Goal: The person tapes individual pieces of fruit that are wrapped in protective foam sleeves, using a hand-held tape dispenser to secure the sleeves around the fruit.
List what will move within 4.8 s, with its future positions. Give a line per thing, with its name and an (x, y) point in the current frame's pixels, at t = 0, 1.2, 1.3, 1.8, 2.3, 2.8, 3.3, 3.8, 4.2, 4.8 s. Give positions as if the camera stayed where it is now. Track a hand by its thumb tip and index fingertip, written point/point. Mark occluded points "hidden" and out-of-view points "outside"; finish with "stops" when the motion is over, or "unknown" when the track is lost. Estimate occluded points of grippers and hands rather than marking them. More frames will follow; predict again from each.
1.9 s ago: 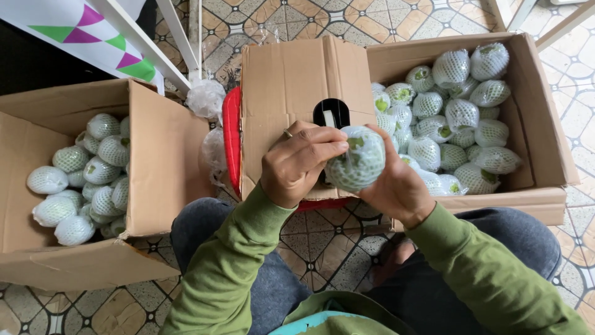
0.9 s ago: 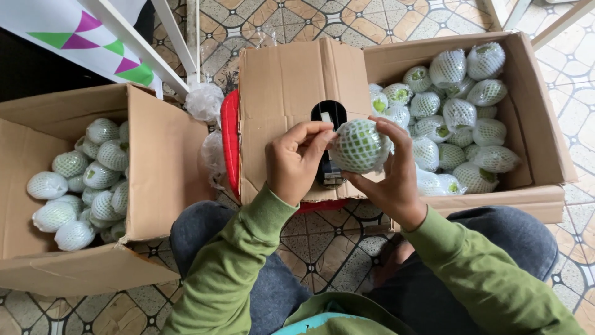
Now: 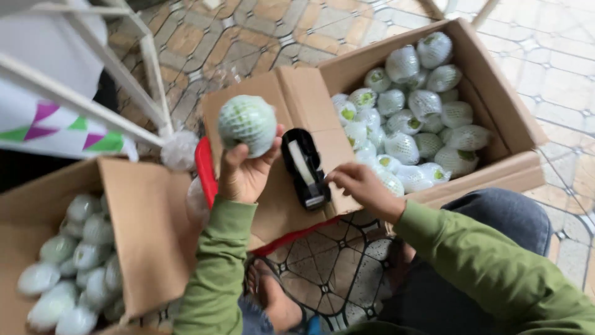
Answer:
green fruit in white foam net and plastic wrap: (247, 125) (271, 106) (273, 112) (325, 157) (338, 155) (341, 171) (369, 175) (365, 167) (364, 151) (358, 150)
left hand: (245, 145)/(240, 114) (285, 118)/(251, 105) (283, 126)/(253, 104) (351, 181)/(321, 122) (357, 186)/(331, 129) (345, 193)/(334, 145) (372, 201)/(348, 154) (351, 175)/(344, 172) (346, 160)/(334, 152) (330, 145)/(330, 142)
right hand: (324, 173)/(323, 176) (324, 218)/(325, 226) (331, 214)/(328, 216) (343, 186)/(349, 191) (353, 176)/(369, 178) (358, 187)/(390, 176) (399, 180)/(359, 137) (368, 168)/(356, 129) (379, 138)/(368, 112) (362, 148)/(360, 115)

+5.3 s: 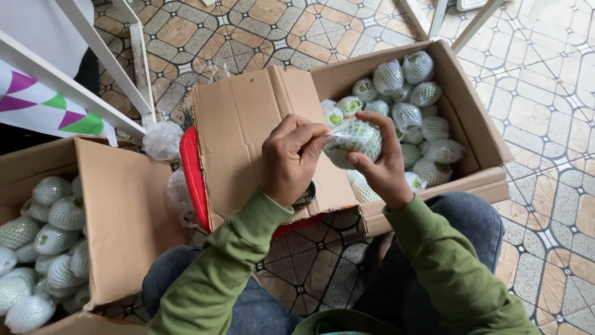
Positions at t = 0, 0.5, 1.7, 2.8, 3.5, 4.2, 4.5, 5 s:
green fruit in white foam net and plastic wrap: (353, 143) (349, 149) (352, 155) (353, 153) (356, 164) (359, 137) (356, 136) (293, 98)
left hand: (330, 132)/(330, 131) (334, 141)/(338, 135) (327, 136)/(334, 131) (338, 132)/(343, 128) (344, 144)/(354, 141) (338, 140)/(343, 133) (347, 150)/(328, 124) (301, 126)/(271, 95)
right hand: (349, 156)/(363, 113) (370, 154)/(359, 115) (379, 138)/(332, 139) (392, 150)/(366, 135) (386, 144)/(348, 153) (378, 143)/(372, 115) (388, 140)/(368, 118) (323, 162)/(315, 172)

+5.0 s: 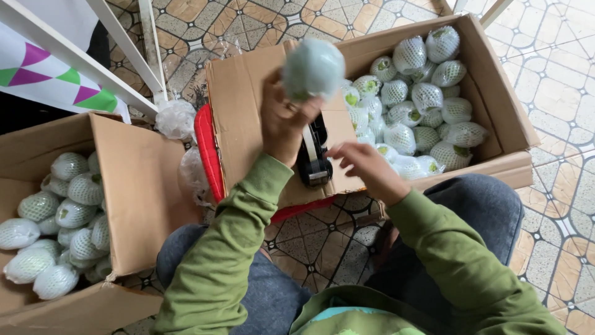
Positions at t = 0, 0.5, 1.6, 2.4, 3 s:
green fruit in white foam net and plastic wrap: (313, 71) (292, 93) (330, 100) (341, 103) (342, 104)
left hand: (321, 101)/(290, 68) (308, 107)/(271, 94) (345, 121)/(306, 71) (360, 122)/(325, 74) (343, 111)/(327, 79)
right hand: (339, 141)/(331, 152) (316, 164)/(312, 171) (365, 136)/(364, 150) (356, 123)/(363, 133) (352, 115)/(370, 126)

